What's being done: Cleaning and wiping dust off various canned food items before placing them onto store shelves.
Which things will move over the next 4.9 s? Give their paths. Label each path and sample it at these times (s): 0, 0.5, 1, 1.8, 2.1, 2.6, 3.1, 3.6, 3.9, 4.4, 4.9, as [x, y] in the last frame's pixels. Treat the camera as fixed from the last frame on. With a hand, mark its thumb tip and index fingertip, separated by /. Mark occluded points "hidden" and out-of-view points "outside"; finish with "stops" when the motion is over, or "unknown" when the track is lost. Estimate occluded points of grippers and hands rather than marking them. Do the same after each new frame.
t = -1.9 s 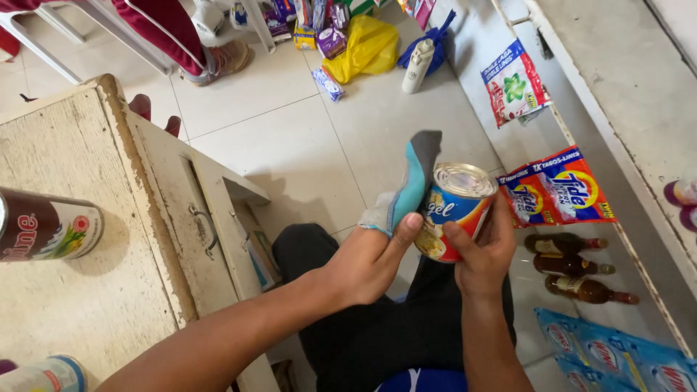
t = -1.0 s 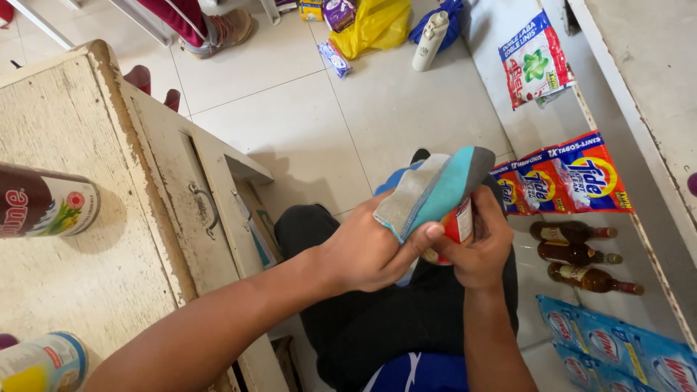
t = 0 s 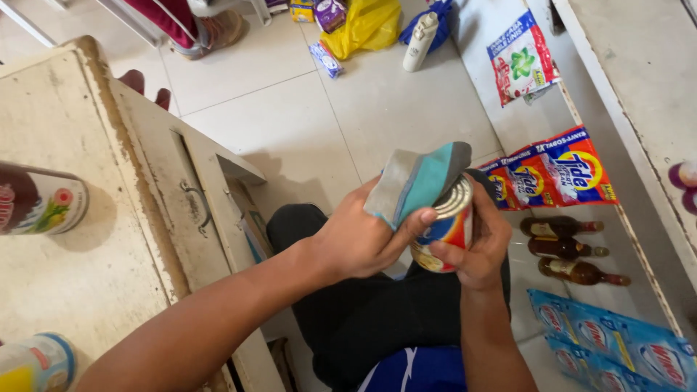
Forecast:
blue and red Angel milk can: [446, 229] [449, 236] [447, 234] [457, 234] [448, 236] [448, 232] [468, 217] [488, 206] [487, 205] [420, 171] [432, 175]
teal and grey striped cloth: [419, 182] [427, 193] [425, 191] [430, 201] [420, 198] [419, 194] [422, 185] [433, 195] [431, 196] [366, 166] [358, 235]
left hand: [438, 217]/[414, 213] [440, 233]/[417, 229] [440, 225]/[416, 215] [438, 245]/[422, 233] [438, 231]/[406, 240] [432, 222]/[420, 217] [427, 209]/[420, 221] [442, 228]/[439, 230] [442, 235]/[450, 213] [379, 181]/[388, 158] [400, 267]/[392, 222]
right hand: [418, 247]/[448, 185] [417, 243]/[448, 189] [421, 253]/[455, 194] [415, 244]/[451, 193] [413, 259]/[450, 190] [425, 257]/[453, 186] [472, 243]/[498, 182] [501, 226]/[503, 189] [499, 219]/[501, 183] [415, 181]/[431, 145] [453, 171]/[441, 154]

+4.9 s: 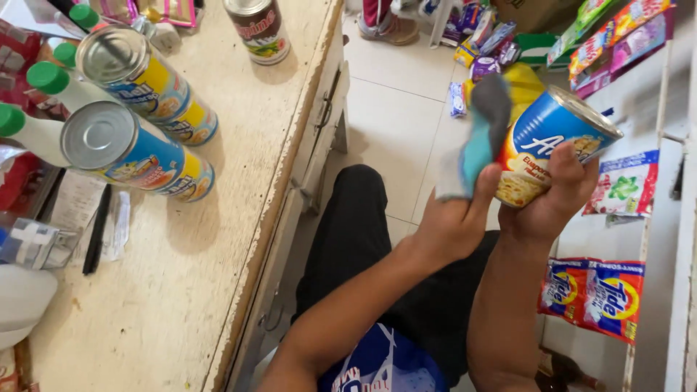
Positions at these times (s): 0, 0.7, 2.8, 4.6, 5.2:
blue and red Angel milk can: [550, 147] outside outside outside outside
teal and grey striped cloth: [479, 136] [617, 233] hidden hidden hidden
left hand: [495, 173]/[507, 146] [611, 258]/[628, 244] unknown
right hand: [572, 148]/[567, 137] outside outside outside outside

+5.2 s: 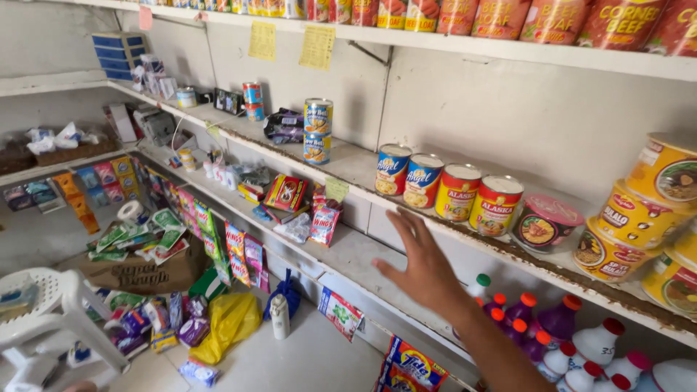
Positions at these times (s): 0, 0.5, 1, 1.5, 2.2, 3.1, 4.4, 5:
right hand: [376, 265]/[386, 211] outside outside outside outside outside outside outside

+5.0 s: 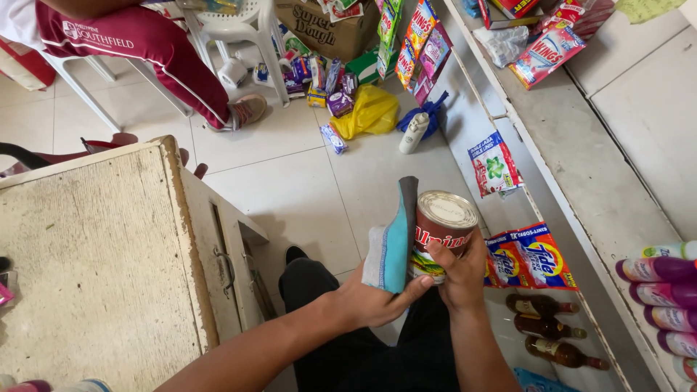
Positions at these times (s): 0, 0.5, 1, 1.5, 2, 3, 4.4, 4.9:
teal and grey striped cloth: [392, 240] [392, 240] [392, 241] [389, 239] [381, 237] [385, 231] [404, 253] [402, 264]
brown and white Alpine milk can: [441, 233] [441, 234] [439, 235] [437, 237] [431, 238] [423, 251] [443, 270] [433, 282]
left hand: [427, 281]/[424, 229] [426, 281]/[420, 223] [425, 280]/[421, 225] [418, 275]/[413, 222] [410, 270]/[402, 211] [402, 267]/[412, 232] [414, 276]/[431, 242] [406, 287]/[436, 246]
right hand: [433, 247]/[447, 214] [432, 249]/[447, 213] [431, 248]/[445, 212] [425, 251]/[440, 216] [417, 256]/[431, 218] [382, 278]/[413, 227] [399, 293]/[426, 247] [393, 301]/[418, 252]

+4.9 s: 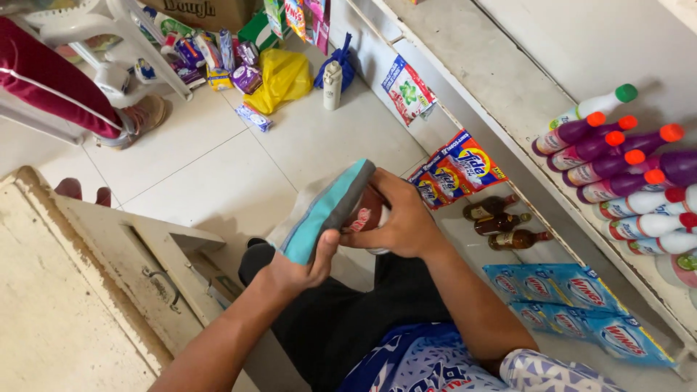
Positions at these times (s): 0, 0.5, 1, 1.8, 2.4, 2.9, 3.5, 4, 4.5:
teal and grey striped cloth: [325, 209] [307, 197] [312, 197] [314, 177] [310, 180] [322, 194] [305, 171] [325, 190] [328, 189]
brown and white Alpine milk can: [367, 216] [359, 212] [359, 211] [364, 195] [357, 201] [361, 210] [376, 187] [381, 161] [382, 163]
left hand: [335, 229]/[352, 180] [319, 213]/[331, 169] [330, 213]/[332, 177] [332, 190]/[330, 152] [334, 193]/[331, 166] [338, 207]/[340, 175] [315, 178]/[315, 143] [297, 167]/[328, 170] [303, 162]/[340, 164]
right hand: [342, 247]/[351, 193] [339, 243]/[344, 196] [336, 233]/[346, 190] [344, 219]/[353, 179] [339, 230]/[344, 187] [339, 231]/[348, 188] [360, 213]/[376, 164] [358, 189]/[406, 134] [361, 191]/[409, 135]

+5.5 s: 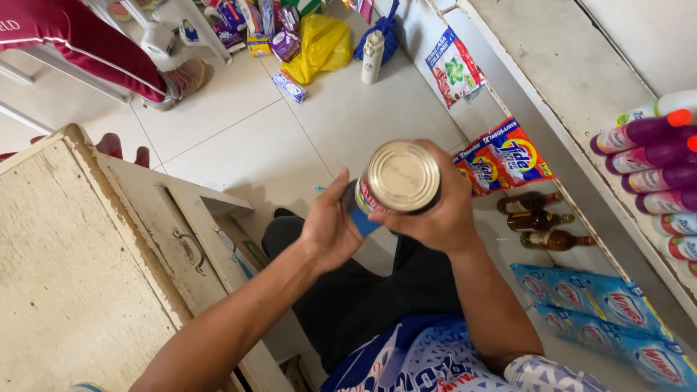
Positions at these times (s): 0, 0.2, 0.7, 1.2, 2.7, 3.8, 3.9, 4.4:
teal and grey striped cloth: [356, 209] [355, 210] [368, 225] [373, 234] [358, 210] [359, 214] stops
brown and white Alpine milk can: [397, 182] [407, 188] [419, 192] [416, 199] [430, 179] [421, 193] stops
left hand: [340, 167]/[375, 181] [339, 168]/[375, 182] [353, 177]/[390, 193] [361, 184]/[397, 201] [386, 223]/[394, 193] [402, 253]/[396, 201] [401, 258]/[400, 203] [392, 224]/[394, 190]
right hand: [365, 219]/[407, 146] [374, 225]/[412, 150] [389, 229]/[425, 148] [384, 234]/[423, 154] [414, 186]/[445, 145] [391, 220]/[427, 152] [389, 218]/[424, 152] [389, 220]/[420, 154]

